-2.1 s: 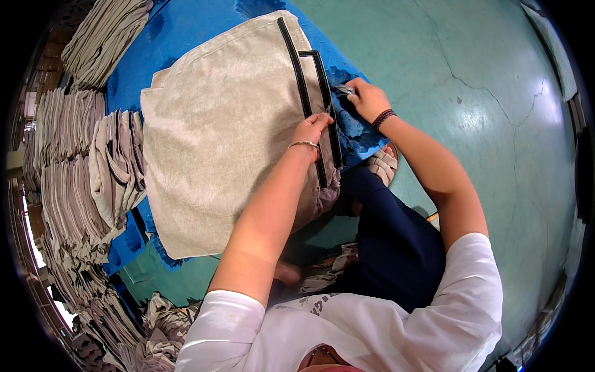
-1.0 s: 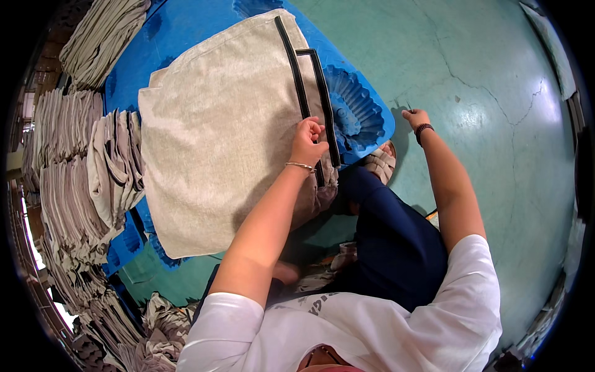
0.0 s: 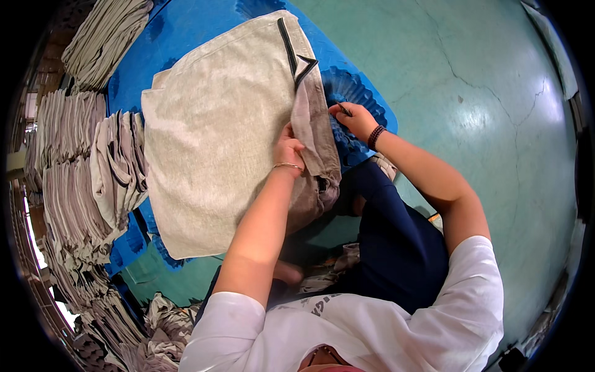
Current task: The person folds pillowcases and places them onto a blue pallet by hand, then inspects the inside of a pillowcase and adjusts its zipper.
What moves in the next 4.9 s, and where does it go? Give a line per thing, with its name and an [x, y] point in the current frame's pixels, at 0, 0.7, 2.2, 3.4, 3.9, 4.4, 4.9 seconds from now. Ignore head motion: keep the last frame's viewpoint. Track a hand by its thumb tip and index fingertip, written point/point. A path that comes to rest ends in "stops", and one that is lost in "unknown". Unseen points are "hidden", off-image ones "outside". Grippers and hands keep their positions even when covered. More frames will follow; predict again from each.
small metal thread snips: [343, 110] [338, 47] [321, 55] [319, 69] [331, 63] [335, 95] [328, 93]
left hand: [301, 147]/[301, 119] [312, 148]/[312, 122] [306, 147]/[306, 124] [306, 146]/[307, 124] [309, 146]/[310, 123] [325, 142]/[314, 120] [309, 142]/[306, 125]
right hand: [336, 114]/[332, 111] [325, 55]/[325, 57] [325, 61]/[327, 59] [319, 72]/[326, 72] [330, 63]/[336, 65] [325, 100]/[322, 97] [321, 98]/[315, 94]

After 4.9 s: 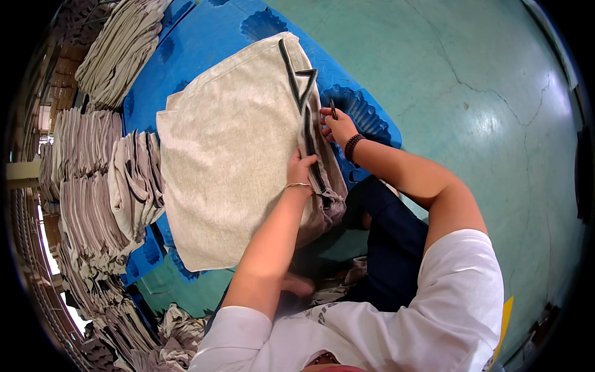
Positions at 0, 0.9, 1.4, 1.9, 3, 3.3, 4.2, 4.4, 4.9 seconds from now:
small metal thread snips: [333, 110] [330, 135] [331, 199] [307, 141] [325, 150] [329, 152] [328, 165] stops
left hand: [317, 159]/[313, 143] [287, 174]/[280, 177] [276, 171]/[276, 171] [321, 162]/[319, 157] [261, 197]/[250, 189] [249, 206]/[243, 195] [212, 132]/[208, 127] [214, 125]/[215, 128] [208, 121]/[212, 122]
right hand: [326, 115]/[321, 112] [326, 143]/[318, 142] [331, 212]/[325, 205] [317, 143]/[303, 138] [333, 154]/[323, 147] [337, 154]/[326, 149] [337, 161]/[330, 159] stops

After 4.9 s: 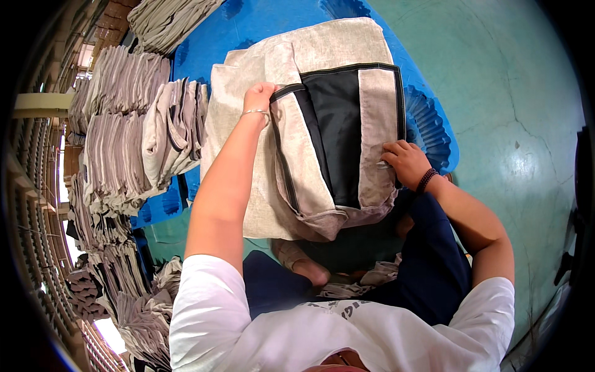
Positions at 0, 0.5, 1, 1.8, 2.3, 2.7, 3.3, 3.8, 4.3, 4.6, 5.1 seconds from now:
beige pillowcase with black zipper: [299, 133] [305, 136] [311, 138] [302, 146] [303, 143] [309, 134] [297, 137] [293, 144] [294, 145] [299, 139] [297, 140]
small metal thread snips: [384, 163] [361, 134] [330, 105] [404, 163] [402, 177] [407, 167] [389, 189] hidden hidden hidden hidden
left hand: [272, 85]/[277, 87] [310, 105]/[313, 109] [316, 107]/[319, 109] [347, 268]/[350, 265] [329, 232]/[334, 212] [314, 194]/[319, 199] [357, 246]/[366, 243] [257, 221]/[259, 214] [263, 219]/[264, 212] [265, 220]/[268, 213] [249, 205]/[247, 196]
right hand: [396, 165]/[387, 158] [379, 139]/[373, 132] [341, 109]/[338, 103] [402, 166]/[407, 158] [399, 183]/[404, 177] [402, 170]/[409, 170] [388, 196]/[386, 188] [377, 198]/[392, 187] [379, 202]/[385, 198] [377, 200]/[381, 196] [371, 208]/[381, 202]

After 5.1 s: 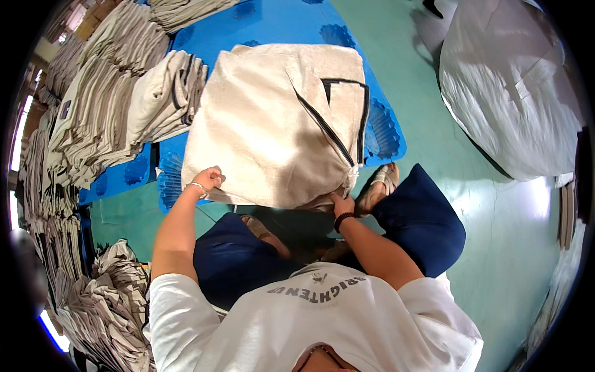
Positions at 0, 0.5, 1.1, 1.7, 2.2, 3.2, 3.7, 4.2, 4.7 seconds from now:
beige pillowcase with black zipper: [277, 127] [288, 126] [245, 41] [297, 140] outside [292, 52] outside [311, 126] [306, 158]
small metal thread snips: hidden hidden [468, 89] [505, 53] hidden outside [473, 21] [418, 158] [453, 163]
left hand: [220, 181]/[219, 174] [213, 180]/[207, 181] [91, 101]/[104, 97] [98, 78]/[104, 80] [65, 50]/[79, 49] [103, 14]/[110, 14] [152, 25]/[160, 28] [220, 179]/[217, 177] [183, 209]/[185, 198]
right hand: [331, 193]/[339, 190] [368, 184]/[365, 191] [464, 51]/[459, 60] [492, 50]/[487, 51] unknown

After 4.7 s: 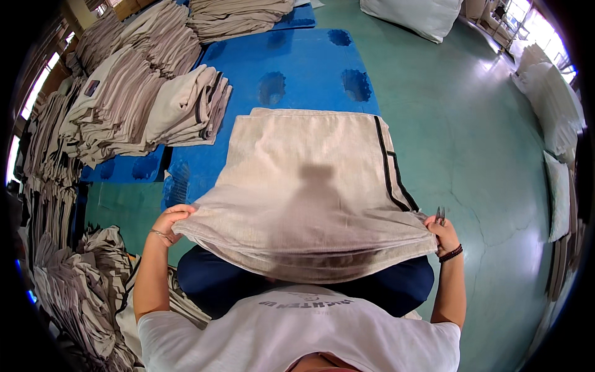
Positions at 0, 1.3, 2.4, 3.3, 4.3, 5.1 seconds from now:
beige pillowcase with black zipper: [307, 193] [317, 155] [309, 154] [333, 158] [303, 163] [310, 162]
small metal thread snips: [440, 216] [398, 176] [306, 136] [364, 159] [311, 222] [357, 164]
left hand: [187, 215]/[190, 205] [206, 181]/[203, 182] [203, 142]/[216, 128] [347, 220]/[355, 198] [256, 176]/[253, 178] [262, 181]/[260, 186]
right hand: [429, 225]/[427, 225] [393, 179]/[393, 176] [299, 138]/[294, 137] [356, 162]/[362, 157] [309, 230]/[306, 231] [351, 165]/[354, 167]

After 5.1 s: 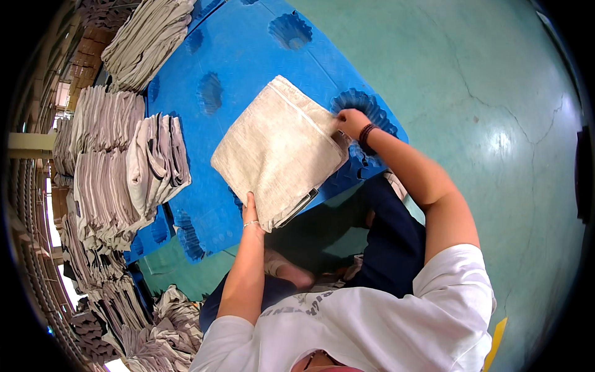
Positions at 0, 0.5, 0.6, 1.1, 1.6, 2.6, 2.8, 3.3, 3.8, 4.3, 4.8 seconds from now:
beige pillowcase with black zipper: [279, 152] [280, 152] [283, 151] [284, 156] [232, 193] [143, 162] [145, 157] stops
small metal thread snips: [338, 118] hidden hidden hidden hidden [392, 136] [381, 129] [356, 145] hidden hidden hidden
black fabric strip: hidden hidden hidden hidden [199, 335] [199, 335] [199, 335] [199, 335] [199, 335] [278, 353] [280, 349]
left hand: [249, 192]/[255, 193] [258, 203]/[265, 198] [265, 206]/[268, 200] [273, 204]/[280, 202] [180, 236]/[188, 222] [157, 169]/[161, 182] [167, 164]/[167, 181] [220, 205]/[210, 192] [265, 338]/[256, 339] [322, 352]/[302, 345] [292, 360]/[289, 357]
right hand: [332, 124]/[338, 123] [331, 134]/[341, 123] [333, 139]/[343, 125] [349, 141]/[350, 133] [298, 123]/[292, 123] [380, 140]/[378, 136] [376, 134]/[373, 130] [344, 152]/[341, 150] [358, 237]/[352, 231] [366, 229]/[355, 219] [357, 226]/[351, 221]

